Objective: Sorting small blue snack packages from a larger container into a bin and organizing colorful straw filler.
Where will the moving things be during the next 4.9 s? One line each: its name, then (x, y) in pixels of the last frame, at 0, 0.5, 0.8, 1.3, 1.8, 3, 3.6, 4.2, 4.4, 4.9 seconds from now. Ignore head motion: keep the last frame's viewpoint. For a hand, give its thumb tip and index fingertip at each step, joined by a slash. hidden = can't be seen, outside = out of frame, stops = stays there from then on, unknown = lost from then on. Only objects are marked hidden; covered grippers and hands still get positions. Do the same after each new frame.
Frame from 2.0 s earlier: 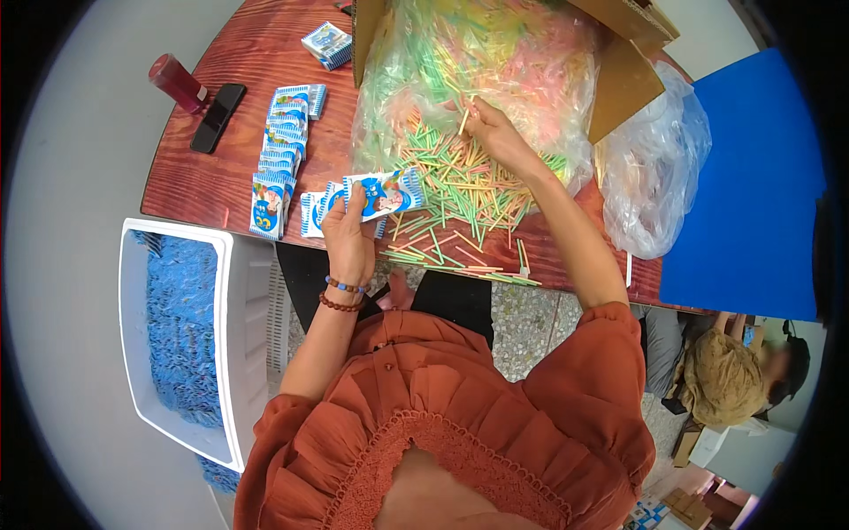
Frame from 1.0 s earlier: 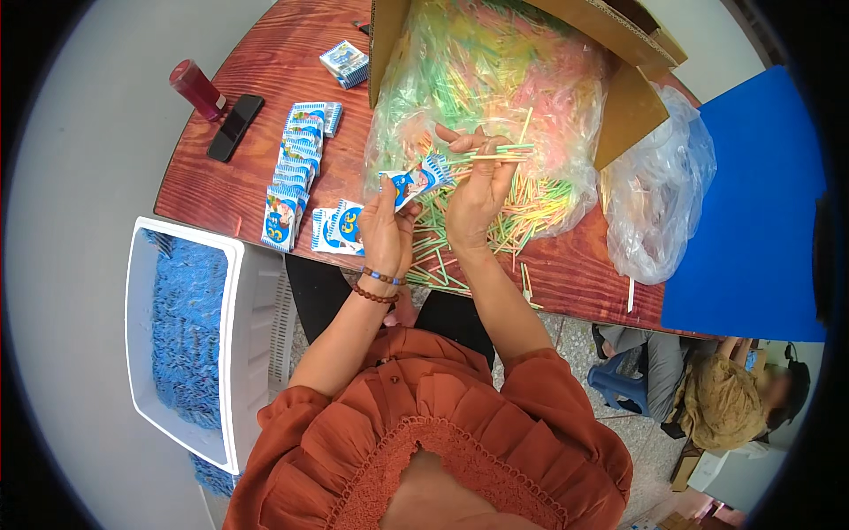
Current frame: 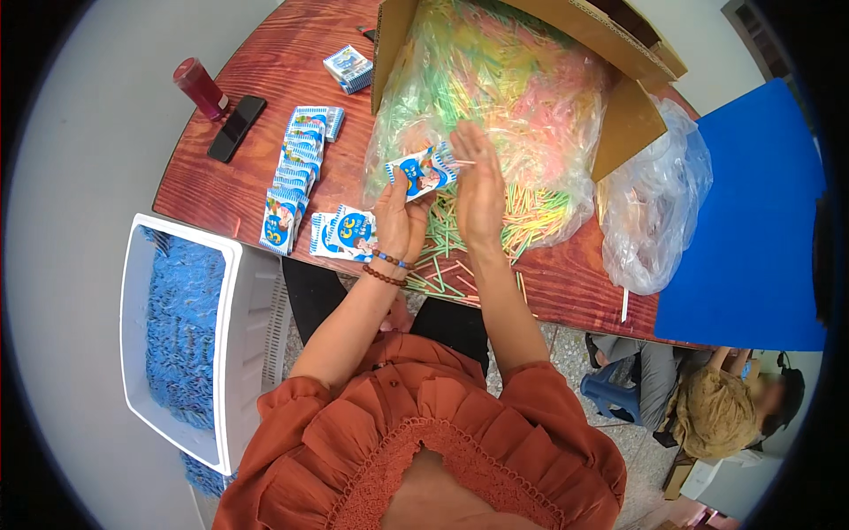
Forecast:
blue and white snack packet: (423, 172) (409, 170) (346, 180) (288, 211) (291, 213) hidden hidden hidden hidden hidden
stack of blue snack packets: (296, 178) (296, 178) (296, 178) (296, 178) (299, 171) (273, 219) (265, 210) (219, 208) (164, 244) (149, 252)
left hand: (397, 168)/(413, 162) (396, 174)/(405, 164) (338, 189)/(340, 181) (311, 224)/(259, 198) (316, 217)/(258, 200) (312, 237)/(236, 222) (298, 216)/(237, 204) (261, 222)/(198, 211) (191, 254)/(151, 253) (162, 262)/(142, 260)
right hand: (484, 150)/(466, 129) (425, 177)/(431, 154) (367, 173)/(361, 169) (291, 209)/(299, 206) (303, 131)/(322, 121) (292, 212)/(276, 187) (273, 233)/(270, 188) (226, 225)/(230, 190) (167, 257)/(168, 228) (151, 263)/(153, 238)

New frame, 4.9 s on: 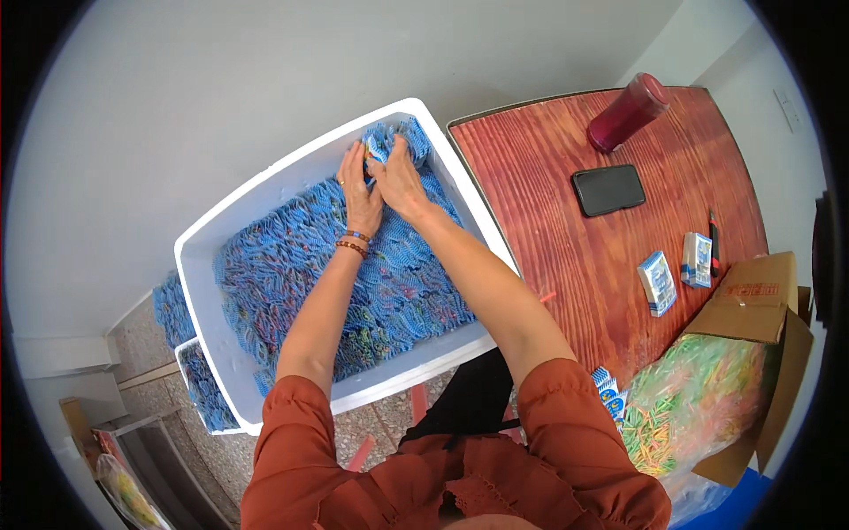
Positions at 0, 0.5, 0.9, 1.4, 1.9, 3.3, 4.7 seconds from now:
blue and white snack packet: (610, 395) (610, 395) (610, 395) (610, 395) (610, 395) (626, 414) (609, 442)
left hand: (382, 172)/(362, 143) (386, 174)/(356, 152) (378, 184)/(357, 160) (367, 184)/(356, 169) (358, 176)/(334, 155) (631, 391)/(633, 389) (601, 412)/(602, 415)
right hand: (369, 159)/(396, 135) (397, 167)/(404, 141) (410, 187)/(407, 186) (395, 189)/(387, 181) (605, 306)/(603, 287) (632, 413)/(639, 400) (613, 463)/(620, 450)

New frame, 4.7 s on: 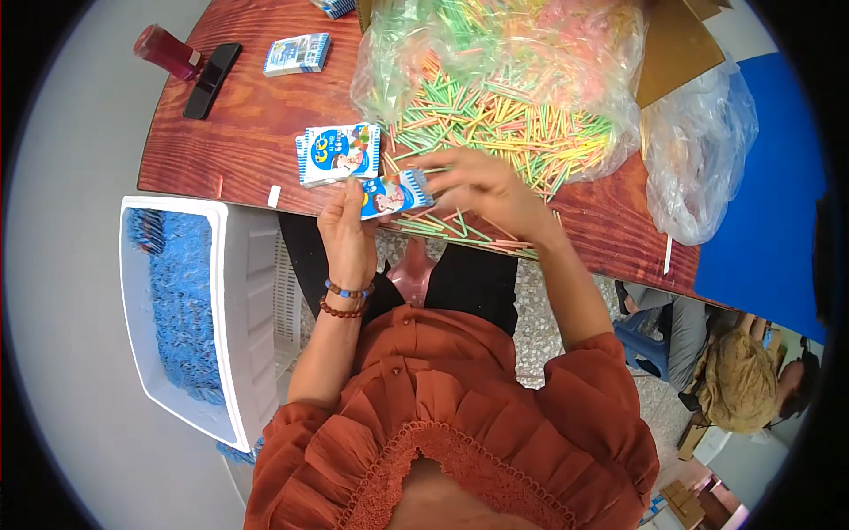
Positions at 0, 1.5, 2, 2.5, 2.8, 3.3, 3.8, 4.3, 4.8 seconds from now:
blue and white snack packet: (391, 195) (394, 186) (400, 167) (434, 131) (445, 129) (447, 105) (410, 97) (290, 69) (288, 68)
bunch of green candy straws: hidden (478, 85) (507, 58) (538, 77) (529, 89) hidden hidden hidden hidden
blue and white snack packet: (341, 151) (341, 151) (341, 151) (341, 151) (341, 151) (341, 151) (341, 151) (341, 151) (322, 148)
left hand: (352, 183)/(371, 181) (359, 174)/(376, 174) (364, 163)/(386, 161) (393, 131)/(413, 133) (405, 123)/(424, 125) (409, 108)/(428, 98) (393, 108)/(398, 95) (316, 144)/(300, 134) (316, 142)/(298, 143)
right hand: (444, 204)/(431, 184) (483, 91)/(474, 82) (493, 66)/(482, 56) (538, 65)/(513, 63) (517, 84)/(493, 80) (507, 75)/(482, 48) (456, 103)/(458, 84) (297, 58)/(299, 52) (336, 106)/(343, 94)

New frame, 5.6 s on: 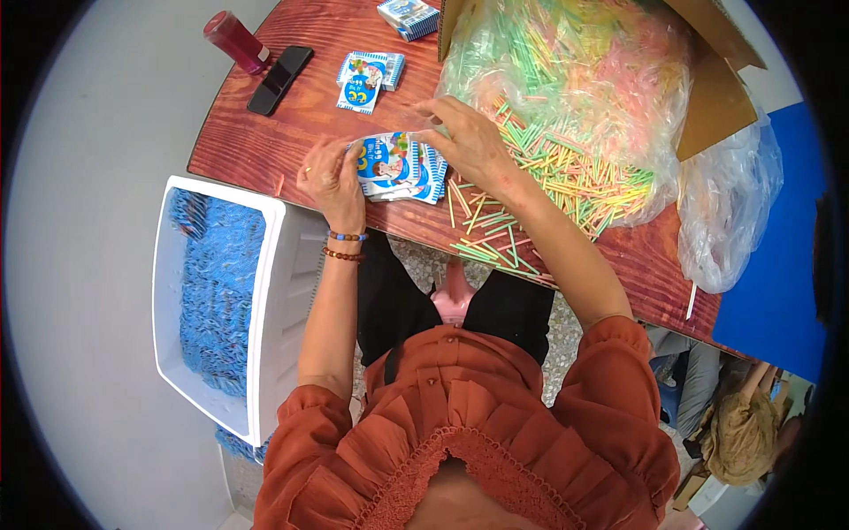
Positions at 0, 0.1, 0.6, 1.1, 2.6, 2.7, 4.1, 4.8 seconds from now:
blue and white snack packet: (383, 160) (381, 150) (433, 182) (462, 198) (467, 207) (468, 207) (471, 162) (373, 121)
bunch of colorful candy straws: hidden hidden hidden hidden (537, 112) (543, 104) (530, 132) hidden
left hand: (354, 144)/(347, 147) (348, 147)/(344, 148) (402, 169)/(405, 165) (418, 176)/(438, 168) (427, 186)/(446, 187) (430, 189)/(449, 186) (428, 153)/(453, 137) (351, 131)/(356, 118)
right hand: (422, 133)/(422, 112) (415, 139)/(416, 115) (458, 178)/(457, 180) (514, 204)/(506, 181) (538, 125)/(535, 108) (537, 120)/(534, 105) (515, 128)/(501, 109) (392, 111)/(388, 108)

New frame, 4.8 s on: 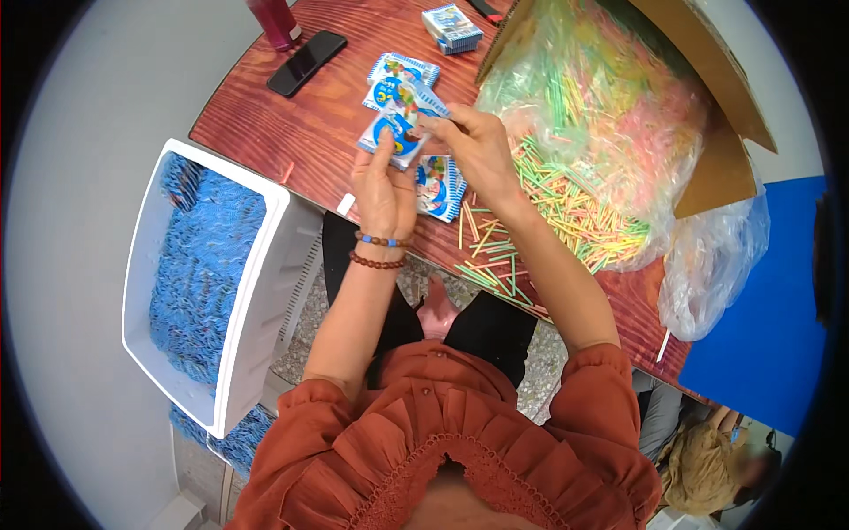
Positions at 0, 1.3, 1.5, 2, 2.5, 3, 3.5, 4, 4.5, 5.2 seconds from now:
blue and white snack packet: (403, 127) (391, 95) stops
blue and white snack packet: (436, 185) (413, 167) (438, 191) (480, 215) (487, 218) (488, 232) (488, 236) (492, 239) (489, 235) (500, 226)
left hand: (379, 132)/(386, 120) (377, 154)/(389, 156) (404, 171)/(416, 165) (433, 194)/(442, 188) (442, 193)/(459, 199) (449, 201)/(466, 211) (449, 208)/(465, 219) (451, 212)/(467, 219) (450, 208)/(464, 214) (461, 200)/(478, 206)
right hand: (426, 122)/(421, 118) (433, 153)/(433, 145) (453, 180)/(449, 176) (486, 214)/(482, 216) (535, 220)/(523, 211) (537, 217)/(523, 214) (594, 126)/(592, 116) (565, 177)/(552, 161) (563, 166)/(559, 154) (575, 136)/(561, 125)

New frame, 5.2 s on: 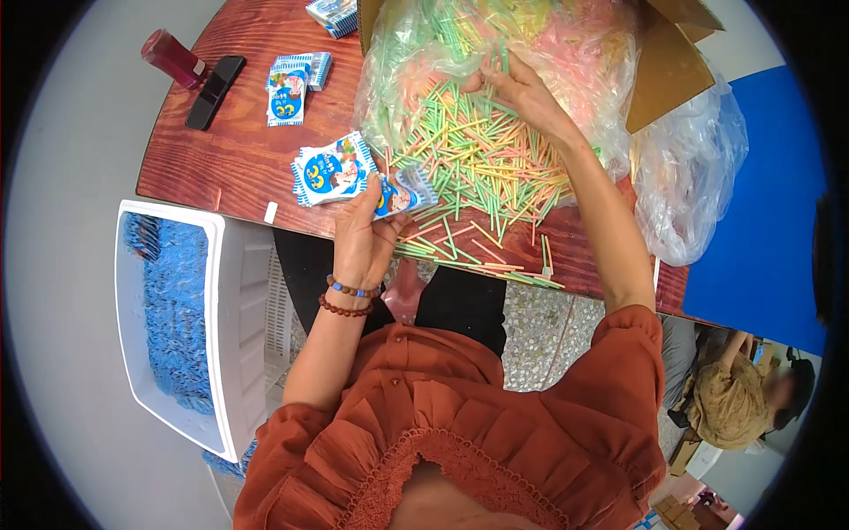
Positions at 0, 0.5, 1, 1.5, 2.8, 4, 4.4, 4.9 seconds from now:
blue and white snack packet: (403, 193) (417, 128) (417, 133) (423, 138) (423, 114) (293, 103) (285, 109) (285, 109)
bunch of green and pink candy straws: (496, 73) (507, 75) (506, 93) (479, 107) hidden hidden hidden hidden
blue and white snack packet: (334, 170) (334, 170) (334, 170) (334, 170) (334, 170) (334, 170) (316, 166) (301, 160)
left hand: (369, 178)/(389, 178) (378, 128)/(398, 128) (378, 129)/(398, 138) (385, 131)/(407, 130) (392, 119)/(408, 108) (328, 169)/(298, 165) (311, 168)/(299, 178) (285, 163)/(287, 155)
right hand: (479, 74)/(466, 69) (499, 65)/(472, 61) (491, 85)/(470, 80) (455, 109)/(431, 90) (483, 78)/(455, 61) (302, 73)/(307, 60) (339, 124)/(339, 111) (337, 145)/(337, 139)

